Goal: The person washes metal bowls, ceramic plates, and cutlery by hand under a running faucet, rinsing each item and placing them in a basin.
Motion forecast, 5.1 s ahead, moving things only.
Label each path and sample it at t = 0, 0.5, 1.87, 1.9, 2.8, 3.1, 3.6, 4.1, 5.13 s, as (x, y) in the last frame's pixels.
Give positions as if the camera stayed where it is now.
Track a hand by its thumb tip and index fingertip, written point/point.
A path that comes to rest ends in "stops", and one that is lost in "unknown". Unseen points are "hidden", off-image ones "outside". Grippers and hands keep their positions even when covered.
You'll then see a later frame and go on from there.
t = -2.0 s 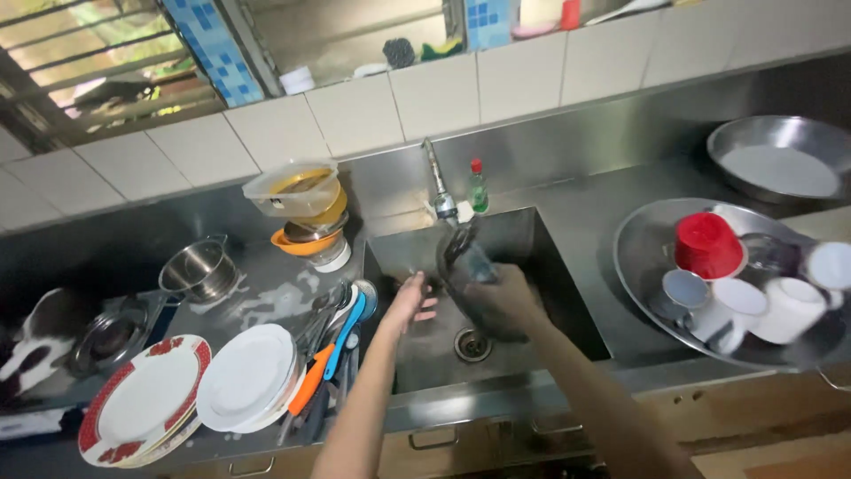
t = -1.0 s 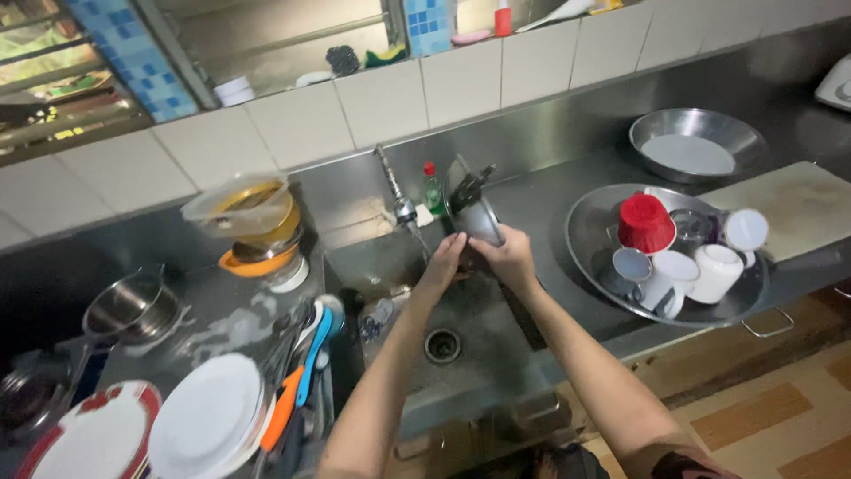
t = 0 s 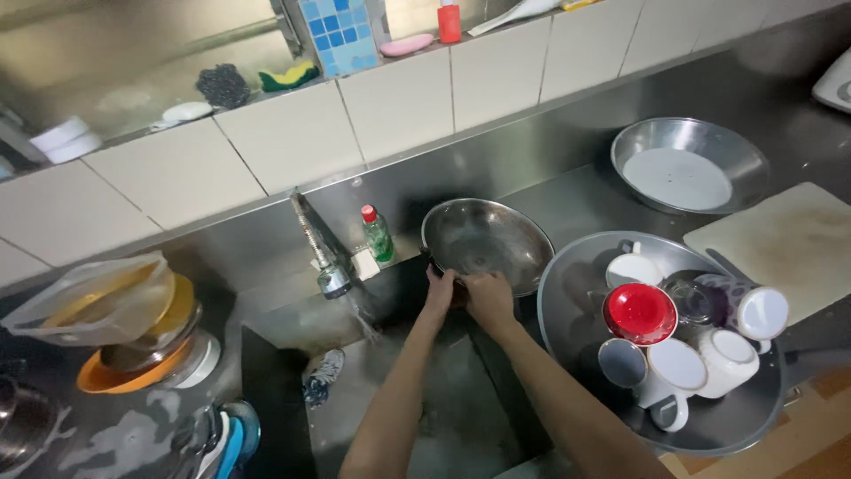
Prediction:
round metal wok: (488, 246) (494, 241) (475, 232) stops
orange-handled knife: outside outside outside outside (225, 451) (237, 459) hidden hidden (404, 365)
left hand: (450, 269)/(432, 262) (455, 268)/(455, 268) (342, 401)/(349, 403) (331, 411)/(337, 412) outside outside outside (279, 463)/(253, 461) (363, 294)/(369, 294)
right hand: (468, 291)/(461, 283) (465, 291)/(465, 278) (345, 422)/(336, 400) (337, 428)/(327, 404) outside/(209, 476) (261, 452)/(255, 451) (232, 478)/(231, 465) (256, 434)/(257, 446) (374, 317)/(370, 334)

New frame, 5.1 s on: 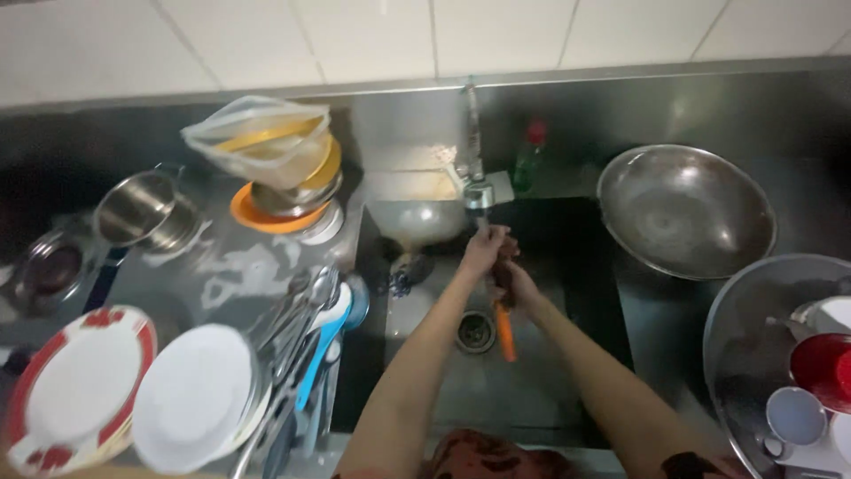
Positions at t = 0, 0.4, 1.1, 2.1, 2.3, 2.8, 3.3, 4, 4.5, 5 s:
orange-handled knife: (500, 306) (489, 293) (494, 281) (469, 248) (502, 261) (512, 274) (511, 313) (504, 297) (503, 279) (469, 255)
left hand: (502, 229)/(505, 230) (513, 215)/(504, 224) (473, 254)/(487, 251) (475, 245)/(491, 250) (494, 245)/(503, 250) (505, 251)/(508, 248) (499, 231)/(501, 232) (498, 231)/(499, 233) (483, 257)/(492, 256) (463, 243)/(479, 243)
right hand: (503, 256)/(491, 271) (512, 240)/(491, 239) (470, 224)/(466, 245) (479, 246)/(486, 268) (515, 255)/(512, 259) (514, 271)/(510, 268) (491, 281)/(491, 272) (502, 277)/(497, 277) (488, 257)/(488, 259) (482, 249)/(491, 259)

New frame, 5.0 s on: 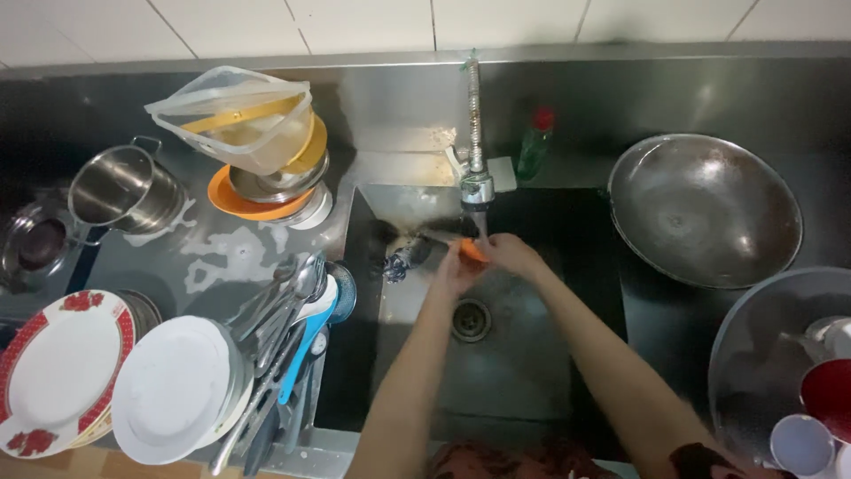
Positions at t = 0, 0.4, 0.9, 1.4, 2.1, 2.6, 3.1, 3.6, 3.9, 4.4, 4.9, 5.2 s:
orange-handled knife: (463, 247) (486, 252) (499, 273) (529, 285) (632, 240) (646, 235) (689, 232) stops
blue plastic rice spoon: (306, 342) (306, 342) (306, 342) (306, 342) (306, 342) (306, 342) (306, 342) (334, 307) (335, 306) (363, 296) (495, 278) (498, 279)
left hand: (456, 236)/(473, 236) (483, 250)/(506, 257) (483, 255)/(495, 263) (468, 241)/(472, 243) (560, 280)/(560, 265) (601, 283)/(598, 259) (466, 315)/(467, 291) (311, 340)/(316, 339) (305, 335)/(312, 335) (346, 317)/(342, 323) (484, 257)/(479, 258) (520, 231)/(511, 240)
right hand: (476, 245)/(485, 253) (485, 261)/(491, 258) (500, 263)/(496, 282) (532, 276)/(523, 299) (642, 274)/(634, 236) (608, 266)/(617, 245) (501, 332)/(493, 297) (358, 341)/(364, 315) (363, 326)/(361, 308) (373, 323)/(366, 302) (518, 230)/(504, 232) (524, 239)/(502, 241)

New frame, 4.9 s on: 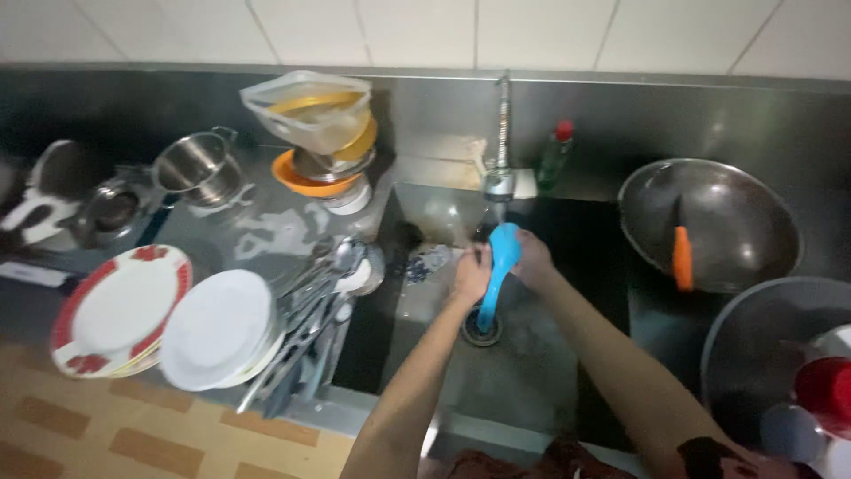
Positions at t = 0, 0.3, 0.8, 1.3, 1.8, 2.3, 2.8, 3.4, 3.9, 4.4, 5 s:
blue plastic rice spoon: (499, 269) (501, 272) (505, 277) (511, 284) (517, 291) (496, 282) (508, 282) (466, 268) (493, 252) (493, 255) (515, 255)
left hand: (489, 248)/(486, 251) (523, 229)/(516, 238) (510, 232)/(503, 237) (477, 230)/(496, 232) (496, 227)/(504, 233) (515, 218)/(503, 229) (504, 229)/(507, 223) (478, 240)/(482, 257) (484, 236)/(485, 228) (496, 237)/(500, 236) (501, 242)/(498, 240)
right hand: (524, 233)/(511, 233) (530, 244)/(510, 244) (518, 235)/(505, 239) (486, 235)/(478, 223) (514, 235)/(502, 228) (514, 245)/(491, 248) (516, 226)/(501, 226) (469, 220)/(478, 226) (515, 224)/(496, 233) (499, 264)/(496, 266) (540, 285)/(531, 279)

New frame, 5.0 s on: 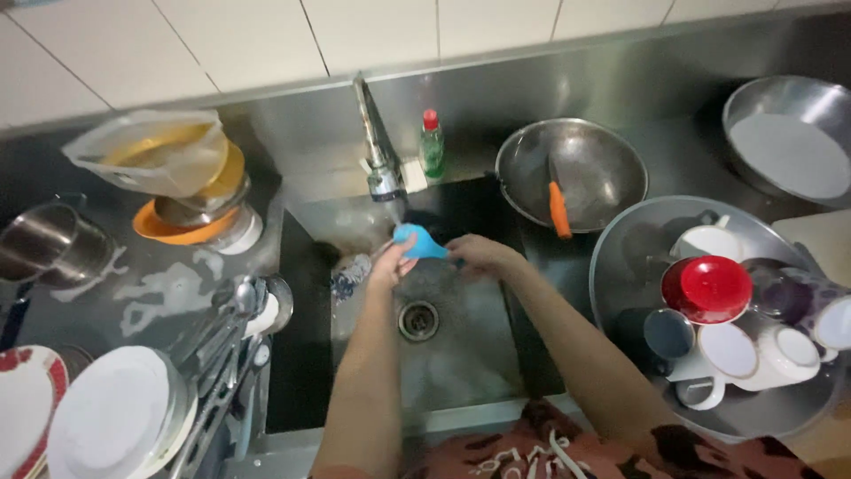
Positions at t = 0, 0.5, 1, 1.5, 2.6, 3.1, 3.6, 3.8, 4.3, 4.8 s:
blue plastic rice spoon: (428, 246) (480, 270) (535, 180) (547, 176) stops
metal spoon: hidden hidden hidden hidden (379, 271) (436, 275) (429, 278) (425, 274) (427, 267) (428, 278)
left hand: (412, 237)/(410, 236) (463, 272)/(448, 259) (519, 242)/(502, 207) (408, 292)/(412, 279) (358, 318)/(355, 315) (421, 232)/(416, 230) (415, 213)/(417, 221) (408, 214)/(415, 213) (388, 224)/(404, 237) (401, 229)/(423, 229)
right hand: (453, 268)/(444, 265) (505, 286)/(499, 280) (540, 218)/(551, 185) (396, 283)/(385, 274) (367, 278)/(362, 283) (421, 231)/(419, 247) (420, 228)/(410, 236) (413, 225)/(407, 235) (401, 207)/(404, 228) (394, 214)/(399, 221)

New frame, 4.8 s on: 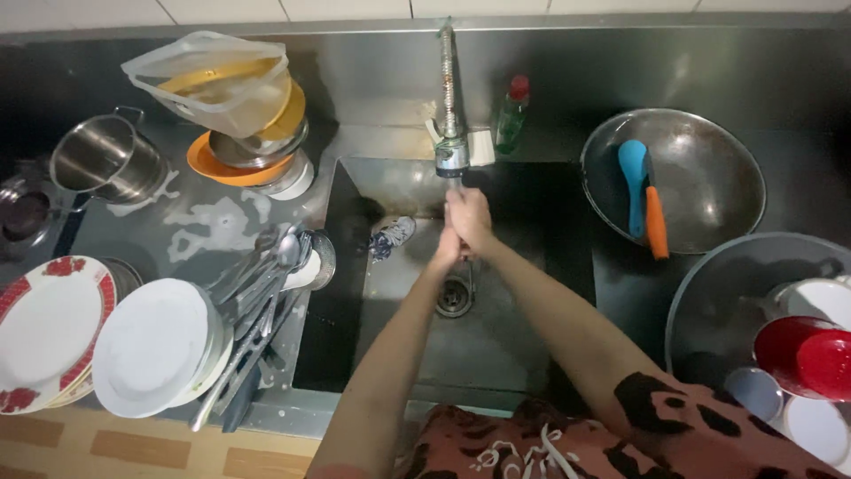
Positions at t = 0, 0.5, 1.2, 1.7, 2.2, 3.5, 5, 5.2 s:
metal spoon: (469, 266) (462, 253) (458, 222) (456, 221) (462, 229) hidden hidden hidden
left hand: (452, 207)/(474, 211) (464, 209)/(467, 211) (444, 199)/(441, 208) (447, 184)/(455, 184) (454, 194)/(452, 190) (559, 220)/(560, 191) (280, 329)/(282, 318) (289, 334)/(286, 322)
right hand: (451, 192)/(453, 199) (458, 191)/(460, 192) (464, 226)/(455, 235) (468, 235)/(463, 240) (466, 231)/(471, 237) (611, 216)/(607, 206) (306, 327)/(307, 320) (305, 330)/(296, 322)

